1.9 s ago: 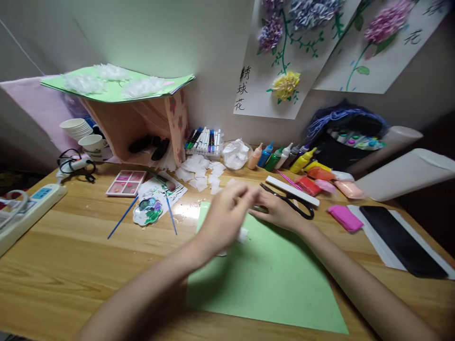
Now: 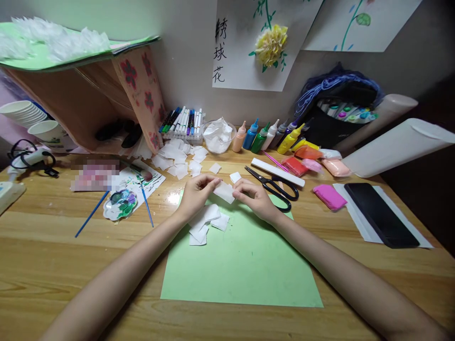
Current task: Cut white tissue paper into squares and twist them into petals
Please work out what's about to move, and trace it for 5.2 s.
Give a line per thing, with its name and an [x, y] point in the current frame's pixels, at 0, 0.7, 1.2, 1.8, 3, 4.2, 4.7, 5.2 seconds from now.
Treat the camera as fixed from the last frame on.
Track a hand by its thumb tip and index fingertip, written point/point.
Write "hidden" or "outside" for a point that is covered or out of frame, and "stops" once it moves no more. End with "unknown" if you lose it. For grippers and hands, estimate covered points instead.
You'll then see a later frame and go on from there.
black scissors: [274, 187] [274, 187] [269, 185] [228, 216] [209, 199] [209, 195] [209, 195] [212, 197]
white tissue square: [224, 191] [228, 190] [216, 171] [193, 157] [188, 159] stops
left hand: [220, 180]/[221, 184] [227, 183]/[226, 183] [216, 167]/[213, 175] [191, 152]/[197, 162] [185, 154]/[187, 169] [187, 154]/[190, 170] [187, 155]/[189, 171] [186, 155]/[185, 172]
right hand: [233, 193]/[235, 200] [235, 190]/[238, 199] [278, 196]/[277, 187] [236, 197]/[218, 226] [207, 187]/[207, 206] [226, 172]/[204, 204] [224, 172]/[205, 204] [217, 182]/[207, 206]

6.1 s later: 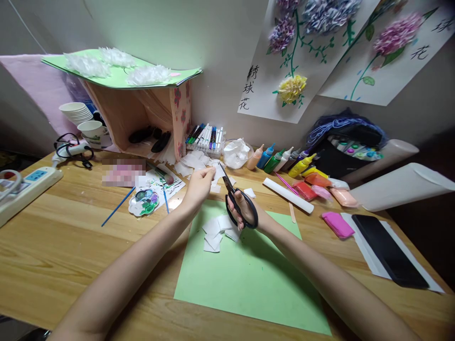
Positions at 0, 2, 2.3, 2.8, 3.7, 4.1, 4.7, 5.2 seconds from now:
black scissors: [237, 201] [239, 196] [239, 195] [250, 203] [274, 198] [282, 203] stops
white tissue square: [218, 170] [217, 170] [215, 171] [234, 182] stops
left hand: [216, 168]/[211, 181] [215, 168]/[211, 181] [211, 169]/[212, 179] [223, 187]/[225, 170] [249, 202]/[244, 204] [241, 197]/[244, 198] [243, 200]/[245, 199] [243, 201]/[248, 198]
right hand: [236, 191]/[228, 208] [241, 177]/[231, 203] [251, 176]/[228, 206] [261, 179]/[237, 211] [272, 200]/[277, 200] [243, 203]/[240, 202] [248, 203]/[244, 205] [248, 204]/[247, 205]

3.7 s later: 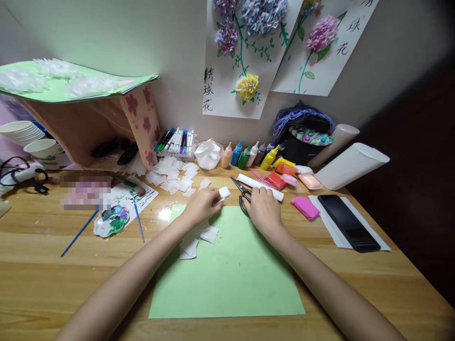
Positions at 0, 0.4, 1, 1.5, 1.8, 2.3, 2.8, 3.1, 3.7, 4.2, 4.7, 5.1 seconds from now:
left hand: [222, 202]/[219, 205] [212, 199]/[217, 200] [214, 202]/[217, 200] [214, 203]/[219, 198] [214, 203]/[220, 199] [215, 204]/[221, 199] [216, 205]/[221, 200] [219, 209]/[223, 202] [198, 190]/[198, 201] [218, 206]/[216, 207] [215, 206]/[212, 208] [214, 205]/[210, 210]
right hand: [244, 197]/[250, 195] [215, 204]/[213, 204] [219, 204]/[217, 206] [219, 205]/[219, 206] [219, 205]/[220, 206] [219, 204]/[221, 206] [221, 203]/[220, 206] [221, 204]/[221, 206] [221, 204]/[225, 207] [220, 204]/[221, 207] [218, 207]/[217, 207] [217, 209]/[217, 209]

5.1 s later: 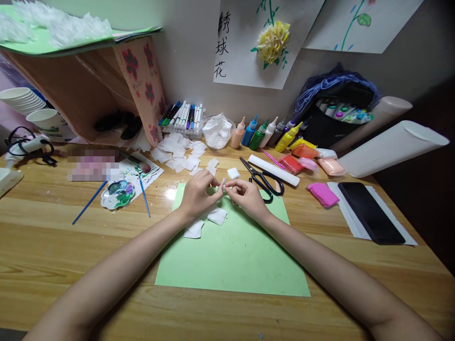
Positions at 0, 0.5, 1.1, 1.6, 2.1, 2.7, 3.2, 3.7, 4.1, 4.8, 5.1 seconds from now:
left hand: [222, 185]/[217, 189] [222, 186]/[219, 188] [223, 188]/[219, 190] [220, 186]/[221, 186] [223, 188]/[220, 189] [222, 189]/[219, 191] [224, 187]/[221, 184] [219, 179]/[217, 183] [200, 165]/[200, 169] [214, 181]/[222, 182] [215, 181]/[221, 184]
right hand: [224, 189]/[224, 189] [225, 188]/[224, 191] [226, 188]/[223, 191] [226, 187]/[226, 190] [226, 189]/[223, 190] [225, 190]/[223, 190] [227, 187]/[225, 190] [228, 186]/[229, 189] [227, 186]/[229, 189] [236, 177]/[231, 173] [238, 176]/[233, 178]

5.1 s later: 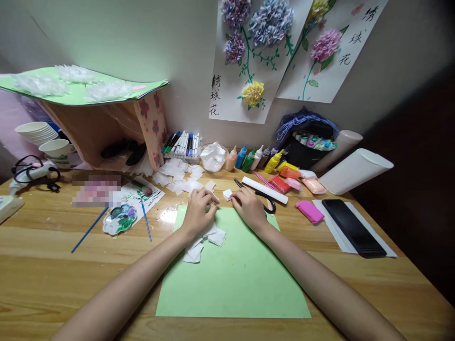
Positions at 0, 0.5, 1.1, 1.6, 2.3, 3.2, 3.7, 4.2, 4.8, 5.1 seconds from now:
small folded white tissue square: [227, 194] [223, 200] [232, 196] [224, 207] stops
left hand: [214, 202]/[220, 204] [223, 206]/[221, 209] [220, 214]/[217, 218] [222, 205]/[221, 208] [223, 205]/[225, 209] [222, 209]/[222, 214] [223, 209]/[222, 215] [223, 209]/[223, 215] [224, 210]/[225, 212] [223, 208]/[224, 209]
right hand: [234, 196]/[231, 198] [227, 205]/[226, 206] [235, 196]/[236, 198] [225, 205]/[223, 205] [223, 207]/[223, 209] [223, 209]/[223, 210] [222, 209]/[223, 211] [223, 208]/[224, 210] [224, 208]/[225, 210] [224, 208]/[228, 211]

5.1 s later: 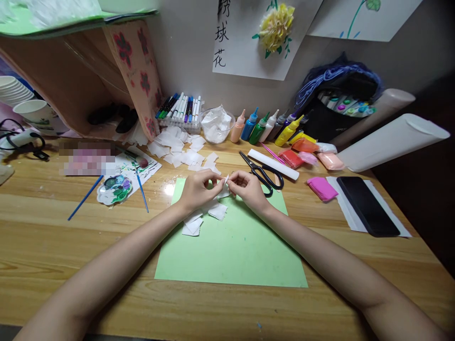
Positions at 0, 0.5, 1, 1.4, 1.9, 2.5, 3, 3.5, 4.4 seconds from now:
small folded white tissue square: [225, 182] [225, 184] [224, 184] [225, 183] [225, 181] [225, 180] [224, 180] [229, 173] [224, 179]
left hand: [224, 182]/[225, 184] [224, 184]/[223, 184] [223, 184]/[220, 186] [222, 185]/[219, 188] [224, 185]/[222, 186] [222, 185]/[218, 188] [223, 186]/[218, 190] [216, 179]/[215, 181] [224, 176]/[217, 184]

